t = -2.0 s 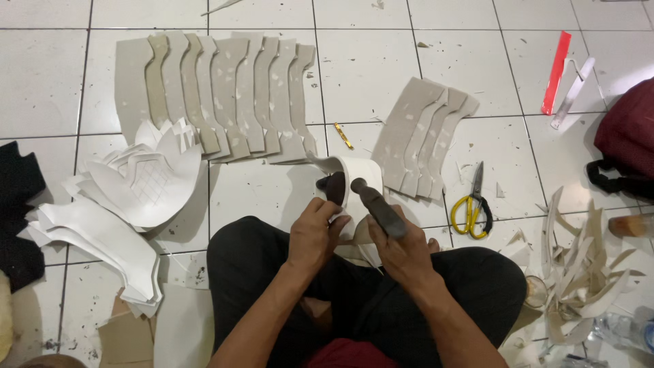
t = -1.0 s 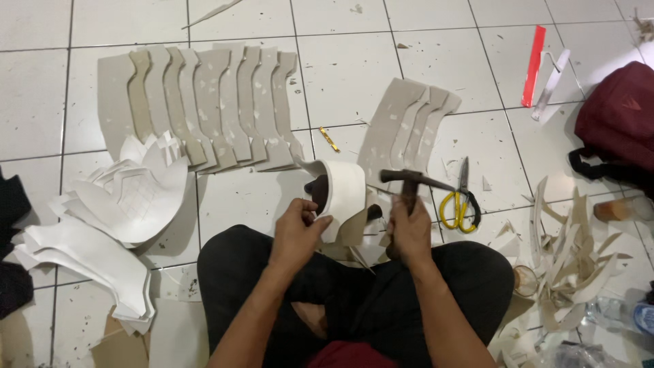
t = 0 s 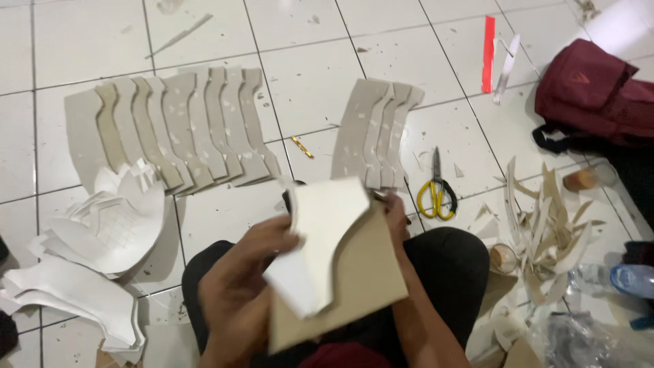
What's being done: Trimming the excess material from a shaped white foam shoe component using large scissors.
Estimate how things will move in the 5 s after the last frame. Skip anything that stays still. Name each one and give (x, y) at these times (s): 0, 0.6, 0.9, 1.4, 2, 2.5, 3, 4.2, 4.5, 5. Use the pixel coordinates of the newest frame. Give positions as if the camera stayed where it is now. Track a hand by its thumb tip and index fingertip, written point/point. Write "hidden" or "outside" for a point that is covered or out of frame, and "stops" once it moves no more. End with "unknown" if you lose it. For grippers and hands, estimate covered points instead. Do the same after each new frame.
white and beige foam shoe component: (332, 261) (359, 246) (356, 240) (341, 246) (327, 256) (330, 235) (344, 245) (341, 242) (338, 241) (348, 237)
dark hammer with wooden handle: (386, 202) (379, 207) (374, 210) (364, 217) stops
left hand: (290, 275)/(291, 243) (357, 290)/(335, 251) (342, 272)/(339, 248) (329, 257)/(312, 226) (288, 238)/(288, 254) (324, 280)/(315, 251) (326, 281)/(317, 258) (322, 271)/(314, 260) (317, 270)/(314, 267) (318, 266)/(316, 269)
right hand: (375, 204)/(389, 195) (362, 257)/(352, 249) (359, 266)/(355, 239) (357, 254)/(349, 237) (351, 265)/(354, 236) (344, 268)/(343, 241) (343, 275)/(341, 245) (339, 278)/(336, 246) (355, 265)/(351, 235) (365, 259)/(367, 230)

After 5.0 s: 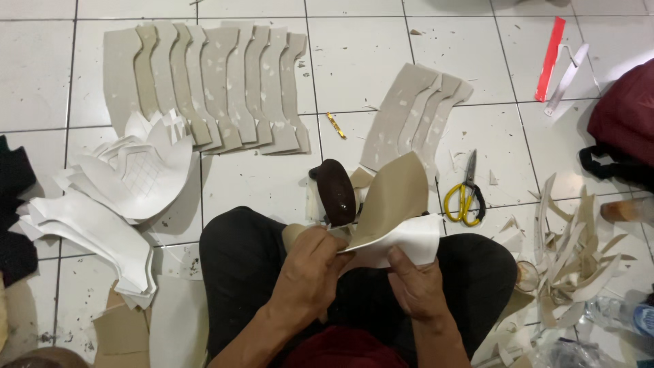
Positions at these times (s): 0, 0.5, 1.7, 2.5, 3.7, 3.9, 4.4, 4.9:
white and beige foam shoe component: (382, 225) (381, 221) (386, 223) (381, 229) (372, 242) stops
left hand: (349, 249)/(347, 251) (347, 245)/(341, 245) (366, 253)/(360, 235) (369, 258)/(362, 240) (369, 248)/(362, 251) (370, 247)/(367, 243) (357, 243)/(363, 233) (356, 251)/(366, 236)
right hand: (393, 250)/(399, 221) (392, 245)/(401, 213) (386, 251)/(393, 221) (387, 249)/(384, 238) (389, 249)/(401, 230) (388, 250)/(404, 238) (381, 253)/(397, 253) (384, 245)/(398, 238)

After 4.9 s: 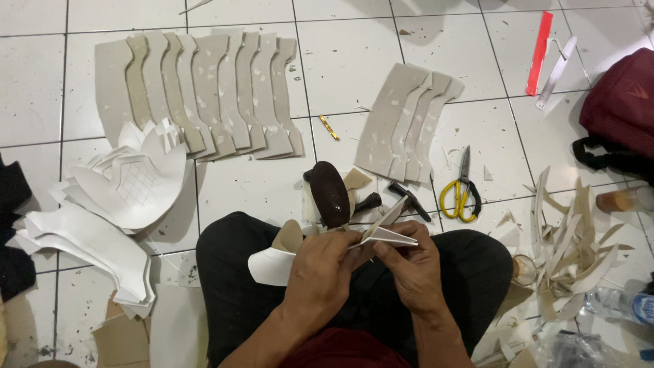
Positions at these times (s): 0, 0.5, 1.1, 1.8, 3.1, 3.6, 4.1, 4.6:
white and beige foam shoe component: (363, 240) (373, 242) (378, 257) (378, 257) (295, 228) (289, 225) (294, 233) (302, 253)
left hand: (350, 253)/(359, 237) (363, 248)/(363, 239) (369, 250)/(371, 259) (318, 279)/(317, 297) (280, 244)/(287, 223) (292, 244)/(291, 236) (293, 238)/(295, 232) (302, 252)/(299, 242)
right hand: (378, 245)/(391, 237) (380, 255)/(390, 214) (368, 272)/(365, 251) (417, 241)/(422, 212) (328, 266)/(331, 261) (323, 258)/(331, 251) (317, 265)/(317, 252) (340, 281)/(313, 261)

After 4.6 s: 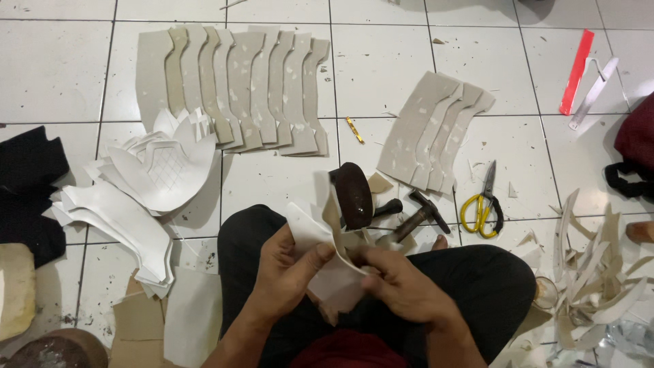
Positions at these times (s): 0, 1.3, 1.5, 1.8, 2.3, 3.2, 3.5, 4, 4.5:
white and beige foam shoe component: (329, 250) (328, 241) (330, 238) (332, 238) (336, 238) (349, 248) (341, 233) (346, 222) (353, 222)
left hand: (330, 249)/(326, 239) (324, 235)/(321, 214) (327, 236)/(325, 229) (326, 239)/(328, 222) (336, 235)/(333, 231) (340, 237)/(345, 235) (347, 233)/(344, 212) (342, 240)/(335, 229) (351, 245)/(344, 233)
right hand: (367, 281)/(337, 259) (346, 265)/(340, 250) (341, 258)/(344, 247) (350, 260)/(344, 254) (344, 257)/(360, 268) (381, 230)/(365, 210) (352, 258)/(354, 271) (361, 248)/(359, 255) (364, 241)/(365, 229)

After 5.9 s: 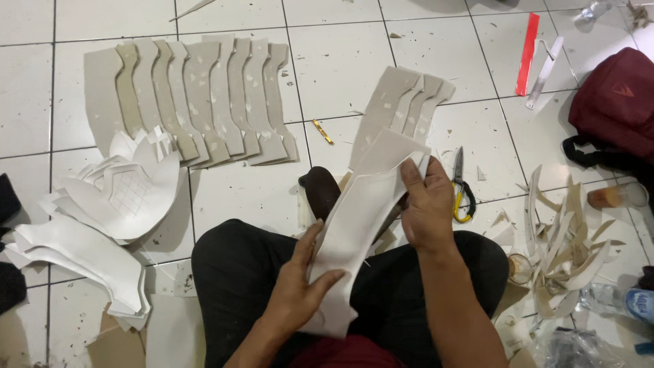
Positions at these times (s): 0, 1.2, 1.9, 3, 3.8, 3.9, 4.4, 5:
white and beige foam shoe component: (360, 225) (288, 255) (283, 254) (315, 207) (310, 191) (310, 189) (305, 188) (299, 185)
dark hammer with wooden handle: hidden (403, 192) (364, 195) (353, 206) (353, 210) (341, 216) (356, 218) (360, 213)
left hand: (341, 274)/(320, 222) (278, 266)/(280, 245) (269, 274)/(272, 246) (313, 213)/(312, 197) (307, 201)/(301, 179) (306, 195)/(299, 173) (297, 185)/(291, 167) (306, 191)/(297, 170)
right hand: (406, 162)/(408, 150) (396, 194)/(407, 187) (358, 210)/(361, 197) (345, 219)/(352, 215) (355, 218)/(353, 196) (353, 223)/(353, 201) (353, 232)/(349, 219) (371, 230)/(361, 218)

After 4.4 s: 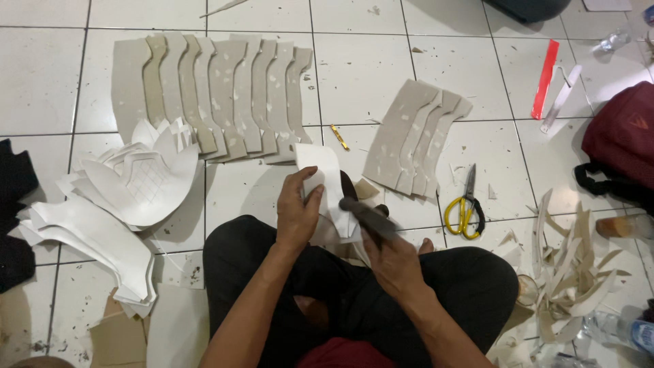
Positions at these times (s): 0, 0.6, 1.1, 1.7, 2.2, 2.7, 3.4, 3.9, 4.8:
white and beige foam shoe component: (326, 190) (319, 187) (321, 187) (322, 190) (329, 192) (237, 249) (279, 282) (325, 250) (298, 244)
dark hammer with wooden handle: (372, 225) (376, 220) (368, 229) (362, 209) (363, 214) (419, 217) (409, 222) stops
left hand: (318, 187)/(314, 169) (326, 194)/(320, 172) (320, 185)/(318, 165) (317, 196)/(323, 177) (324, 197)/(320, 173) (305, 281)/(254, 260) (282, 294)/(268, 278) (314, 274)/(322, 248) (283, 249)/(282, 235)
right hand: (368, 238)/(364, 225) (386, 238)/(377, 225) (366, 242)/(371, 238) (356, 226)/(364, 217) (359, 230)/(364, 226) (416, 207)/(412, 214) (414, 211)/(399, 218) (411, 238)/(377, 230) (466, 218)/(477, 228)

